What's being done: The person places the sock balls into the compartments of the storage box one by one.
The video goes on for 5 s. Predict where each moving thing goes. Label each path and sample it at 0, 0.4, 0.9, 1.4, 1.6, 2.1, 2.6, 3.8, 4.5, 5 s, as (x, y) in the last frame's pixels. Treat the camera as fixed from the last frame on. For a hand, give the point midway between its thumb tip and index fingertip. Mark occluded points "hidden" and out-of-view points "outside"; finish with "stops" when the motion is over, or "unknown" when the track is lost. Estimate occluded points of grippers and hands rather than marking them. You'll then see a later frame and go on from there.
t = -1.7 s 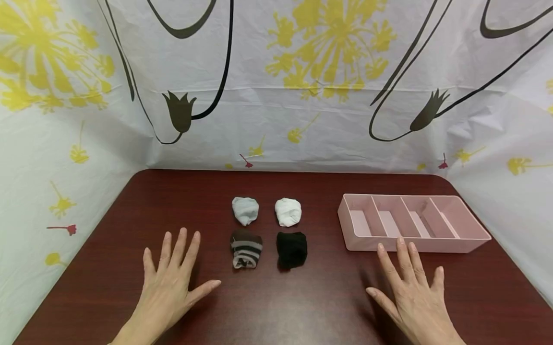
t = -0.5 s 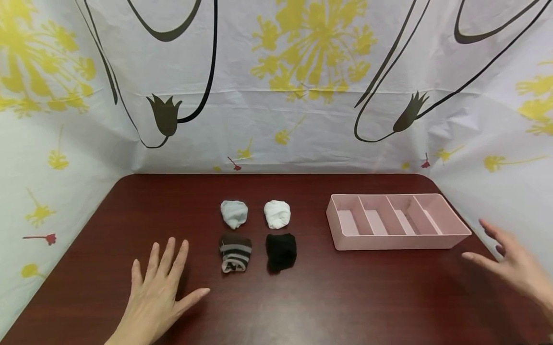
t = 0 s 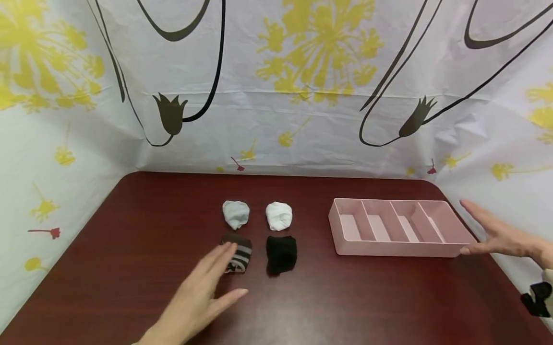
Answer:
black sock ball: (282, 253) (282, 253) (287, 253) (286, 253) (287, 254) (310, 243) (354, 220) (364, 234) (361, 236) (355, 226)
left hand: (246, 268) (285, 261) (291, 251) (288, 250) (288, 250) (313, 234) (352, 211) (361, 227) (362, 232) (346, 224)
right hand: (468, 223) (459, 220) (451, 223) stops

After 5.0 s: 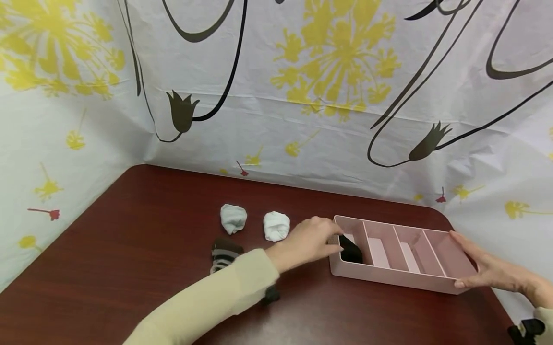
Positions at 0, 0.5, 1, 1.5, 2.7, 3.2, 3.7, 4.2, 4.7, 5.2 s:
brown and gray striped sock ball: (226, 256) (226, 256) (228, 258) (228, 258) (317, 245) (374, 238) (403, 244) (401, 248) (409, 252) (389, 253)
left hand: (345, 242) (244, 234) (232, 252) (231, 254) (320, 239) (377, 233) (405, 239) (404, 244) (407, 247) (389, 250)

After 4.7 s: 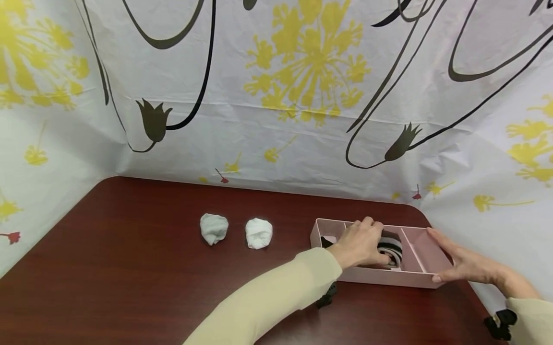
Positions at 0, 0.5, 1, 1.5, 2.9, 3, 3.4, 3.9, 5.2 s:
brown and gray striped sock ball: (389, 250) (370, 252) (368, 253) stops
white sock ball: (258, 233) (258, 233) (258, 233) (258, 233) (262, 237) (262, 237) (282, 235) (345, 245) (403, 249)
left hand: (387, 245) (370, 249) (371, 253) (365, 236) (266, 232) (267, 233) (286, 230) (348, 237) (402, 241)

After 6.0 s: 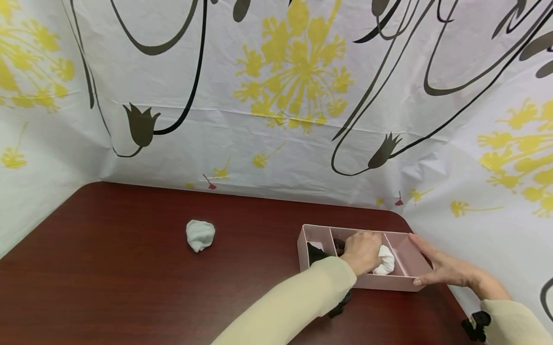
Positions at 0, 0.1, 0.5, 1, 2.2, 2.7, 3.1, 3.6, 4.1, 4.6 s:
light gray sock ball: (200, 235) (200, 235) (200, 235) (200, 235) (202, 232) (200, 233) (230, 228) (317, 227) (389, 237) (404, 250)
left hand: (384, 253) (383, 255) (384, 260) (387, 254) (212, 226) (208, 230) (239, 224) (323, 224) (393, 235) (407, 247)

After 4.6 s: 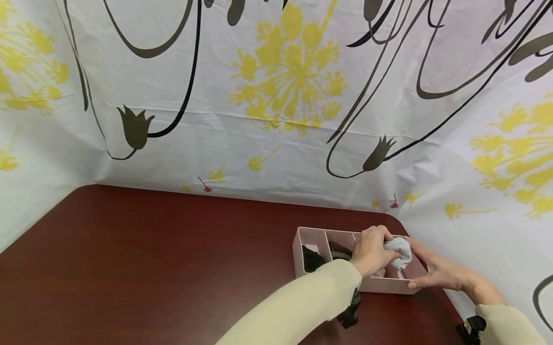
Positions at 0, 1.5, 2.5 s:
light gray sock ball: (398, 252) (410, 268) (410, 277)
left hand: (401, 248) (412, 267) (413, 274)

